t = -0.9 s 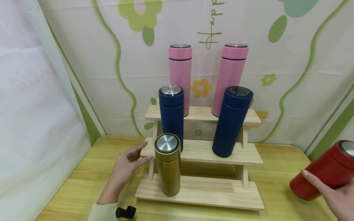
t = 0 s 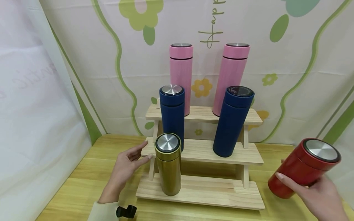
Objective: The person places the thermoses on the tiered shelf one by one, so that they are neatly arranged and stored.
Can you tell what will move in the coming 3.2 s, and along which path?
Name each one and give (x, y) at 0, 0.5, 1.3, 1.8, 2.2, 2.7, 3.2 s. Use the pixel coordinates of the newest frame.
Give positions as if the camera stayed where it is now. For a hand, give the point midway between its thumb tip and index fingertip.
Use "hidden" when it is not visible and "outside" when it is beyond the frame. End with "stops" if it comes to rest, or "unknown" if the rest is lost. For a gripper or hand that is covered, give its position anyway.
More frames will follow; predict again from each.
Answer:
red thermos: (301, 169) (292, 169) (277, 168) (257, 172) (250, 172) (238, 171) (237, 171)
right hand: (287, 169) (275, 169) (260, 167) (243, 173) (237, 173) (228, 174) (227, 174)

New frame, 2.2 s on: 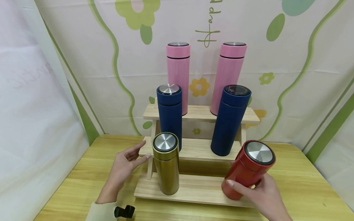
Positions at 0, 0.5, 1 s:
red thermos: (247, 171) (236, 169) (235, 169)
right hand: (235, 172) (226, 173) (225, 172)

